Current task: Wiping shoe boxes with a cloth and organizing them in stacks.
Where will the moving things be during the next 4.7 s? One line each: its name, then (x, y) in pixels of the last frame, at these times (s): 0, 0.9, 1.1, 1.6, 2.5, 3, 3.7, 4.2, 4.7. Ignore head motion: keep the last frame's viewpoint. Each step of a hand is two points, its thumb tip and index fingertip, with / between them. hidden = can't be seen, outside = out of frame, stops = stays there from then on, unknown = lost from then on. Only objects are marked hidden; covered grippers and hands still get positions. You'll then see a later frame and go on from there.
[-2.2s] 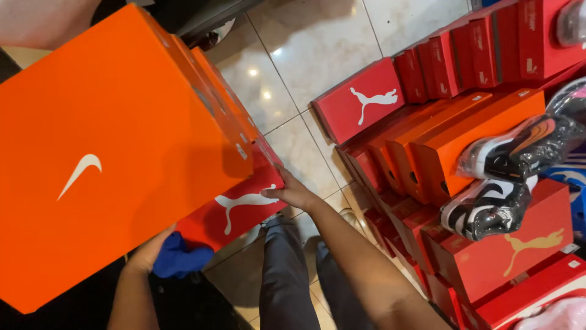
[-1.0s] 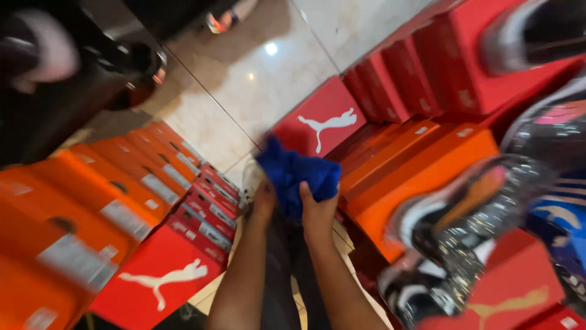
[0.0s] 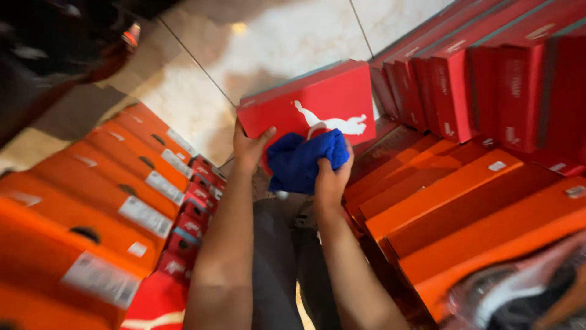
blue cloth: (304, 160) outside outside outside outside outside outside outside outside
red Puma shoe box with white logo: (309, 115) outside outside outside outside outside outside outside outside
right hand: (323, 158)/(345, 136) outside outside outside outside outside outside outside outside

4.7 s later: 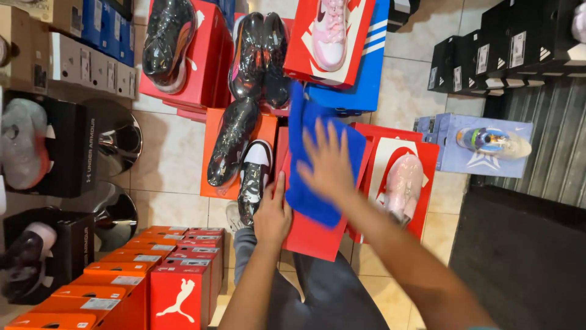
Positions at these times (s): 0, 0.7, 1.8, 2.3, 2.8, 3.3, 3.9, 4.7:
blue cloth: (322, 158) (319, 203) (323, 232) (302, 225) (337, 177) (335, 186) (315, 259) (320, 236)
red Puma shoe box with white logo: (322, 194) (317, 190) (320, 187) (319, 184) (316, 189) (315, 189) (318, 186) (313, 184)
left hand: (287, 197)/(283, 172) (272, 211)/(280, 177) (271, 217)/(280, 179) (271, 185)/(280, 175) (302, 184)/(285, 160) (300, 182)/(284, 159) (301, 183)/(283, 162) (297, 184)/(279, 161)
right hand: (298, 163)/(302, 130) (295, 211)/(313, 182) (297, 239)/(317, 212) (283, 233)/(300, 202) (351, 152)/(363, 142) (345, 160)/(356, 151) (340, 260)/(328, 247) (341, 241)/(336, 238)

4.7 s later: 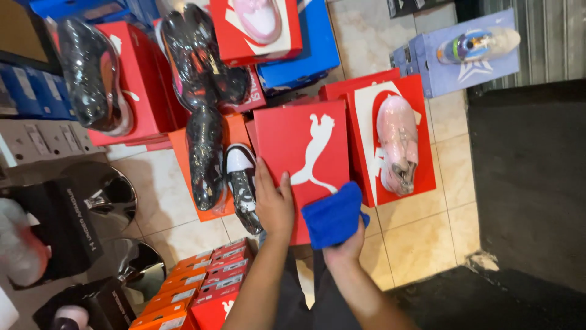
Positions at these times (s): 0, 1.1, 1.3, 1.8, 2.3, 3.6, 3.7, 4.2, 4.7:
blue cloth: (333, 216) (267, 130) (319, 141) (278, 184) (271, 135) (266, 142) (264, 138) (290, 243) (367, 189)
red Puma shoe box with white logo: (303, 170) (315, 172) (310, 170) (302, 169) (311, 171) (315, 172) (314, 171) (316, 172) (335, 171)
left hand: (286, 176)/(258, 160) (287, 177)/(275, 167) (279, 178)/(262, 157) (321, 223)/(316, 189) (274, 116)/(263, 111) (270, 126)/(262, 115) (266, 121)/(263, 111) (279, 227)/(278, 212) (370, 181)/(371, 159)
right hand: (356, 213)/(350, 212) (264, 125)/(270, 102) (304, 142)/(312, 99) (326, 151)/(321, 127) (308, 160)/(319, 123) (308, 160)/(322, 124) (307, 159)/(322, 123) (311, 161)/(324, 124) (392, 160)/(377, 128)

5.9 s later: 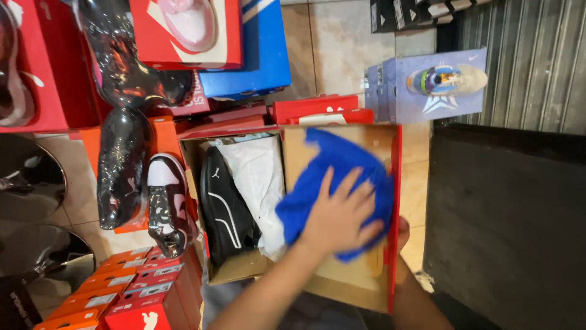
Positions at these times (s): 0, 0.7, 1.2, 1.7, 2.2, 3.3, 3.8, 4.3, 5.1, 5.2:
blue cloth: (337, 194) (338, 181) (329, 170) (269, 282) outside outside outside outside outside outside
red Puma shoe box with white logo: (286, 209) (290, 205) (287, 210) (244, 228) (209, 218) outside outside outside outside outside
left hand: (384, 226)/(375, 195) (380, 192)/(382, 161) (371, 170)/(355, 141) (259, 285)/(268, 265) outside/(211, 298) outside outside outside outside outside
right hand: (375, 174)/(382, 148) (377, 181)/(389, 152) (378, 200)/(403, 152) (298, 246)/(319, 192) (215, 214)/(194, 181) outside/(130, 298) outside outside outside outside/(155, 329)

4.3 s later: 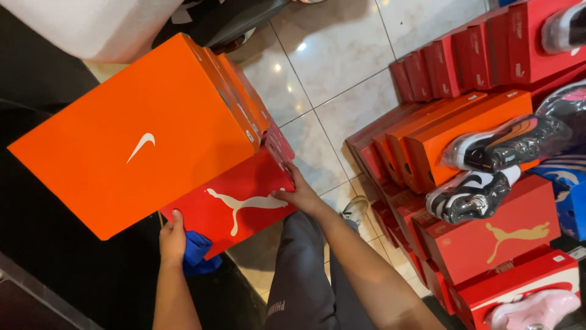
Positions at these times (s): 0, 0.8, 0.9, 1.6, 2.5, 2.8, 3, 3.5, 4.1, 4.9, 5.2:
blue cloth: (199, 254) (417, 284) outside outside outside outside outside outside outside outside outside
red Puma shoe box with white logo: (233, 202) (276, 209) (276, 209) (276, 209) (276, 209) (276, 209) (276, 209) (276, 209) hidden hidden hidden
black plastic-wrapped sneaker with orange stripe: (565, 29) (565, 29) (565, 29) (565, 29) (565, 29) (565, 29) (565, 29) (565, 29) (565, 29) outside outside
left hand: (178, 210)/(181, 219) (413, 259)/(412, 253) outside outside outside outside outside outside outside outside outside
right hand: (267, 195)/(281, 161) outside/(471, 298) outside/(528, 292) outside outside outside unknown

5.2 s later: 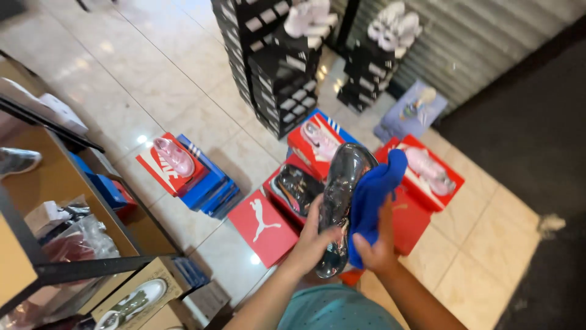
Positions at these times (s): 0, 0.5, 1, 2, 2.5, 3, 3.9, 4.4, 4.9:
blue cloth: (374, 204) (410, 231) (389, 240) (397, 235) (424, 245) (443, 193) (408, 184) (377, 218) (391, 216)
black plastic-wrapped sneaker with orange stripe: (342, 206) (383, 191) (360, 187) (351, 179) (356, 189) (391, 219) (375, 228) (319, 201) (319, 190)
left hand: (336, 231)/(328, 193) (368, 213)/(381, 198) (354, 219)/(366, 191) (357, 211)/(336, 168) (377, 237)/(334, 186) (399, 263)/(377, 209) (374, 279)/(355, 216) (348, 261)/(316, 206) (338, 248)/(294, 199)
right hand: (353, 238)/(376, 204) (402, 290)/(404, 253) (394, 302)/(380, 264) (411, 246)/(396, 221) (400, 278)/(422, 257) (429, 218)/(432, 161) (417, 189)/(398, 187) (411, 277)/(402, 225) (394, 260)/(377, 236)

